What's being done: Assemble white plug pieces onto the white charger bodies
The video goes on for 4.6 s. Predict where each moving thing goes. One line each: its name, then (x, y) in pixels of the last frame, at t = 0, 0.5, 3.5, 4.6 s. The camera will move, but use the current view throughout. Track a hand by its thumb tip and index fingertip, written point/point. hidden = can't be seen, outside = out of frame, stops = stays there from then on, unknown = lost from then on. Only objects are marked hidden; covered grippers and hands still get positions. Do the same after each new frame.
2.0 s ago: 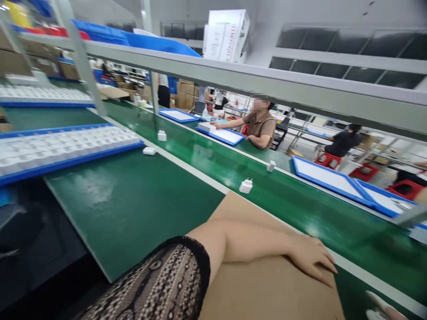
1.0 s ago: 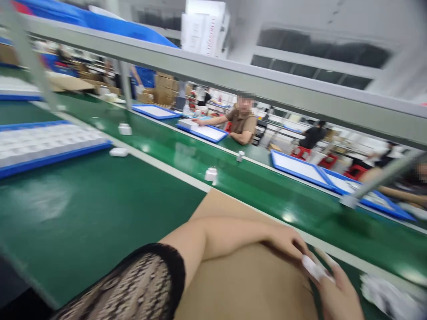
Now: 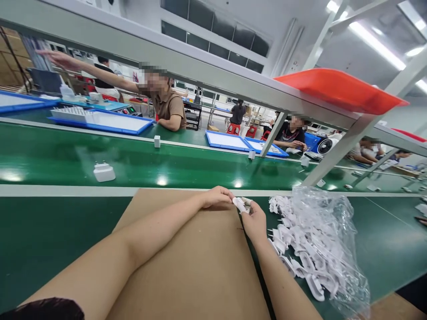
left hand: (235, 203)/(236, 203) (237, 203)/(236, 202) (239, 207)/(232, 201) (242, 212)/(237, 209)

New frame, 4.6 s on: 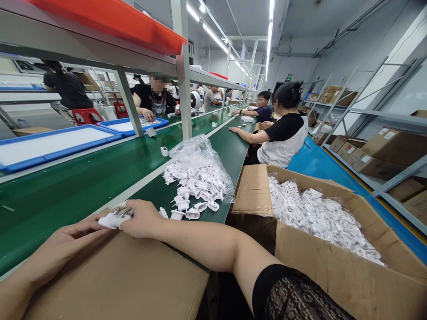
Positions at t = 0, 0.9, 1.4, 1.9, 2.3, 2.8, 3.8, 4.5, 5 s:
handful of white plug pieces: (115, 218) (115, 220) (117, 219) (116, 219) (114, 241) (114, 238) (104, 231) (93, 238) (159, 198)
white charger body: (164, 151) (164, 151) (164, 151) (164, 151) (164, 151) (125, 180) (37, 279) (44, 276) outside
left hand: (112, 231)/(116, 227) (117, 230)/(115, 231) (114, 230)/(117, 226) (113, 228)/(110, 234) (114, 202)/(107, 195) (128, 182)/(125, 180) (104, 246)/(100, 228) (101, 250)/(101, 253) (30, 238)/(26, 235)
right hand: (119, 230)/(114, 216) (120, 229)/(115, 218) (120, 228)/(113, 218) (128, 222)/(117, 220) (118, 248)/(112, 238) (117, 245)/(106, 236) (119, 231)/(94, 235) (111, 239)/(91, 245) (158, 194)/(160, 187)

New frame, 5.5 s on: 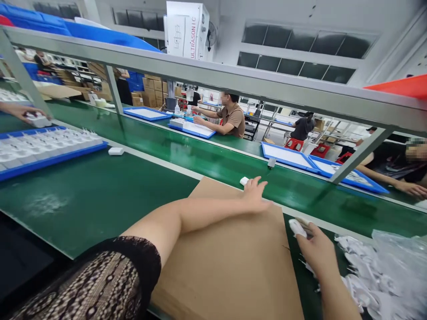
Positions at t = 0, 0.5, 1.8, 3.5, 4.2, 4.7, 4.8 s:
handful of white plug pieces: (298, 228) (277, 232) (280, 232) (281, 234) (277, 231) (274, 230) (272, 229)
white charger body: (245, 181) (245, 181) (223, 173) (188, 155) (178, 163) (168, 171) (172, 174)
left hand: (272, 200)/(265, 180) (269, 210)/(266, 199) (230, 171)/(223, 170) unknown
right hand: (299, 232)/(297, 221) (276, 234)/(272, 230) (278, 233)/(271, 226) (284, 242)/(279, 228) (277, 237)/(271, 224) (271, 235)/(270, 217) (268, 236)/(270, 218)

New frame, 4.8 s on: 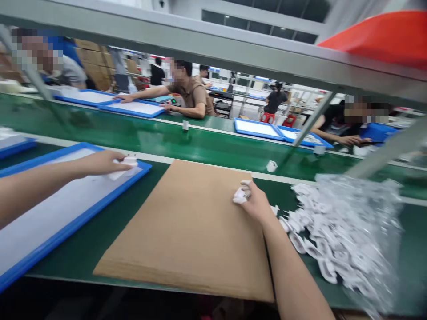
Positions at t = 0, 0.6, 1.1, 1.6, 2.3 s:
handful of white plug pieces: (241, 194) (245, 192) (251, 186) (252, 191) (245, 186)
white charger body: hidden hidden (228, 178) (234, 184) (237, 186)
right hand: (238, 200)/(239, 185) (246, 198)/(243, 187) (250, 190)/(248, 182) (247, 191)/(249, 185) (246, 192)/(238, 181)

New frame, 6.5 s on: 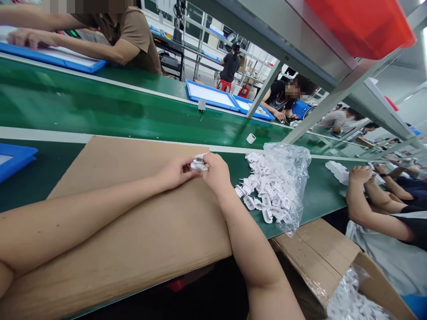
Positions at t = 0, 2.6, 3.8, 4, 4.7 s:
handful of white plug pieces: (202, 161) (220, 160) (233, 161) (235, 159) (233, 157)
white charger body: (251, 139) (251, 139) (251, 139) (251, 139) (191, 134)
left hand: (200, 172)/(197, 170) outside (168, 170)/(171, 155) (193, 165)/(195, 152) (194, 139)/(191, 134)
right hand: (207, 169)/(196, 162) (225, 164)/(224, 157) (235, 165)/(233, 154) (235, 165)/(236, 152) (235, 164)/(233, 151)

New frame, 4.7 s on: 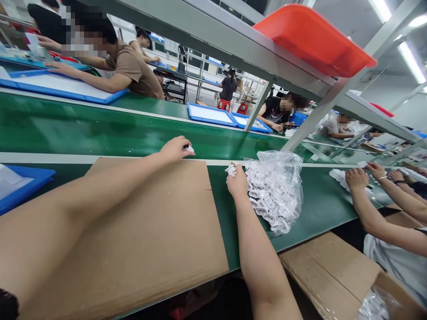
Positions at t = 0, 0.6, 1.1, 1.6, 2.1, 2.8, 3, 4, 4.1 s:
handful of white plug pieces: (232, 170) (207, 177) (203, 177) (206, 176) (227, 176) stops
white charger body: (189, 150) (195, 181) (194, 181) (198, 183) outside outside outside hidden hidden
left hand: (194, 154)/(191, 150) (204, 190)/(204, 179) (204, 189)/(204, 182) (201, 190)/(198, 186) outside outside (8, 195)/outside unknown
right hand: (233, 177)/(231, 164) (210, 182)/(202, 170) (206, 183)/(199, 177) (202, 182)/(201, 171) (228, 181)/(228, 174) stops

